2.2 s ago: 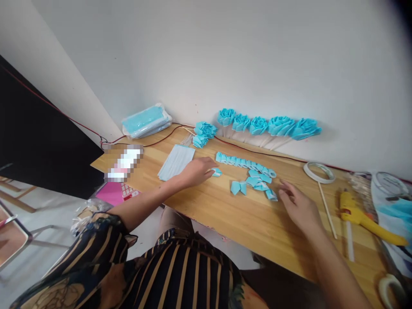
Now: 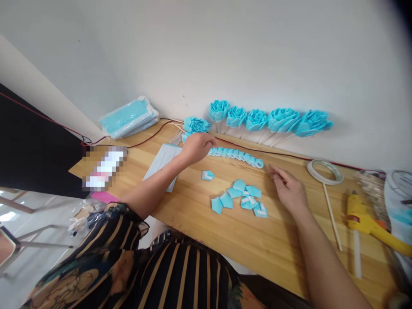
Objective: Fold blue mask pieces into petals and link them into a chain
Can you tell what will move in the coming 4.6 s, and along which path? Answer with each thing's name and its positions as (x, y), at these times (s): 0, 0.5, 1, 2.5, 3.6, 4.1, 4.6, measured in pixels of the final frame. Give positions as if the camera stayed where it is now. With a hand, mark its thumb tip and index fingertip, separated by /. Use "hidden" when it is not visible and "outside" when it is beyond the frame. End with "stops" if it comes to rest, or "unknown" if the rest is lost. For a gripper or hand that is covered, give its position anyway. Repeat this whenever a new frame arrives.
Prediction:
single blue mask: hidden hidden hidden (249, 167) (228, 153) (222, 150) (220, 222)
white-handled scissors: (403, 300) (403, 300) (403, 300) (403, 300) hidden hidden (273, 218)
right hand: (275, 175)/(268, 167) (272, 171)/(270, 159) (261, 164)/(261, 153) (247, 173)/(245, 178) unknown

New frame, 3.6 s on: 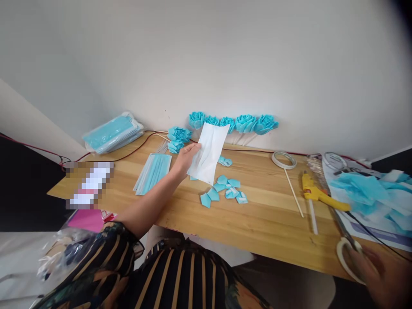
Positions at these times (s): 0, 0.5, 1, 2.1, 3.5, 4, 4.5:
single blue mask: (209, 153) (204, 151) (209, 210) (211, 181) (198, 149) (199, 155) (203, 155)
white-handled scissors: hidden hidden (250, 207) (230, 156) (230, 159) (225, 162) (217, 161)
left hand: (203, 144)/(201, 150) (202, 145)/(202, 152) (210, 198)/(206, 203) (213, 161)/(216, 174) (204, 144)/(210, 148) (211, 150)/(211, 150) (215, 150)/(214, 153)

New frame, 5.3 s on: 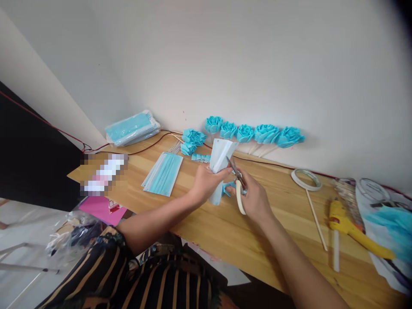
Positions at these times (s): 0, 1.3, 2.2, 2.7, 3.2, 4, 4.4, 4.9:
single blue mask: (221, 167) (142, 204) (231, 180) (227, 181) (217, 164) (219, 168) stops
white-handled scissors: (238, 180) (237, 184) (261, 174) (256, 174) (250, 180) (245, 183) stops
left hand: (233, 168)/(229, 169) (148, 220)/(147, 213) (242, 184)/(237, 182) (236, 185)/(232, 183) (226, 165)/(220, 166) (228, 173)/(225, 172) stops
right hand: (227, 184)/(233, 167) (229, 188)/(224, 175) (242, 176)/(250, 168) (239, 176)/(246, 171) (241, 184)/(240, 179) (237, 188)/(232, 182) (236, 189)/(232, 182) (238, 191)/(235, 183)

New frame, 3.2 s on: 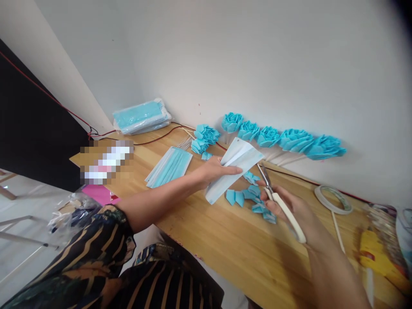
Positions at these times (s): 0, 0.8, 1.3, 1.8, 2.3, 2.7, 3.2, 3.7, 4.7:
single blue mask: (232, 168) (234, 173) (234, 174) (234, 173) (233, 164) (237, 177) (239, 186) (240, 192) (238, 199)
white-handled scissors: (273, 194) (265, 196) (265, 196) (265, 196) (261, 196) (275, 192) (266, 191) (270, 190) (265, 192)
left hand: (244, 172)/(236, 172) (246, 181)/(240, 179) (246, 182)/(240, 179) (245, 182)/(239, 180) (245, 167)/(235, 170) (251, 176)/(245, 174) (252, 179)/(250, 175) (254, 184)/(249, 182) (253, 182)/(245, 180)
right hand: (263, 199)/(258, 190) (256, 201)/(247, 191) (255, 202)/(246, 191) (256, 204)/(249, 193) (253, 206)/(252, 191) (252, 196)/(262, 185) (242, 194)/(255, 185) (245, 193)/(260, 183) (243, 196)/(255, 183)

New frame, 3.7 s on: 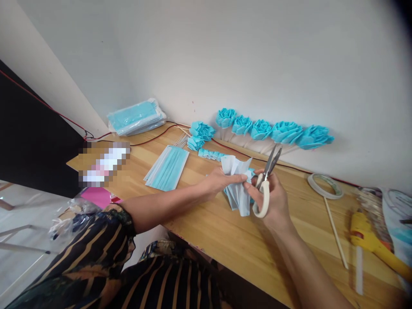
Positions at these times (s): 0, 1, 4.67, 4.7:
left hand: (249, 176)/(245, 174) (248, 174)/(240, 172) (187, 138)/(180, 141) (187, 138)/(180, 141)
right hand: (241, 184)/(255, 174) (239, 187)/(250, 175) (250, 178)/(259, 172) (251, 179)/(260, 172)

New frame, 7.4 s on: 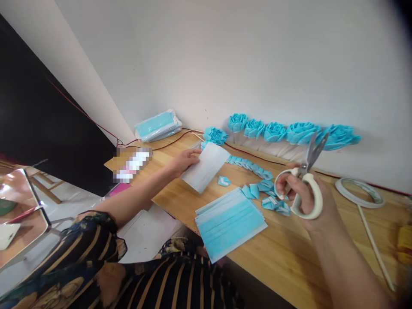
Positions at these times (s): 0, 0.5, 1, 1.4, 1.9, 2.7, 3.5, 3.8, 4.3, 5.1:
single blue mask: (206, 167) (188, 167) stops
single blue mask: hidden (232, 224) (248, 205) (270, 199) (260, 171) (256, 160) (241, 152) (245, 153) stops
white-handled scissors: (304, 175) (294, 175) (286, 178) (300, 172) (310, 174) (299, 178) (270, 182) stops
left hand: (199, 159)/(202, 153) (233, 217)/(224, 204) (239, 192)/(233, 194) (275, 194)/(270, 194) (273, 202)/(278, 194) (268, 175)/(261, 183) (248, 150)/(250, 159) (253, 156)/(248, 167) (254, 156)/(249, 168) (255, 156)/(254, 164)
right hand: (284, 174)/(286, 168) (276, 175)/(283, 169) (273, 180)/(273, 172) (290, 171)/(281, 167) (287, 171)/(295, 171) (275, 175)/(282, 173) (262, 181)/(251, 179) (264, 180)/(253, 180) (262, 181)/(257, 185) (266, 180)/(263, 193)

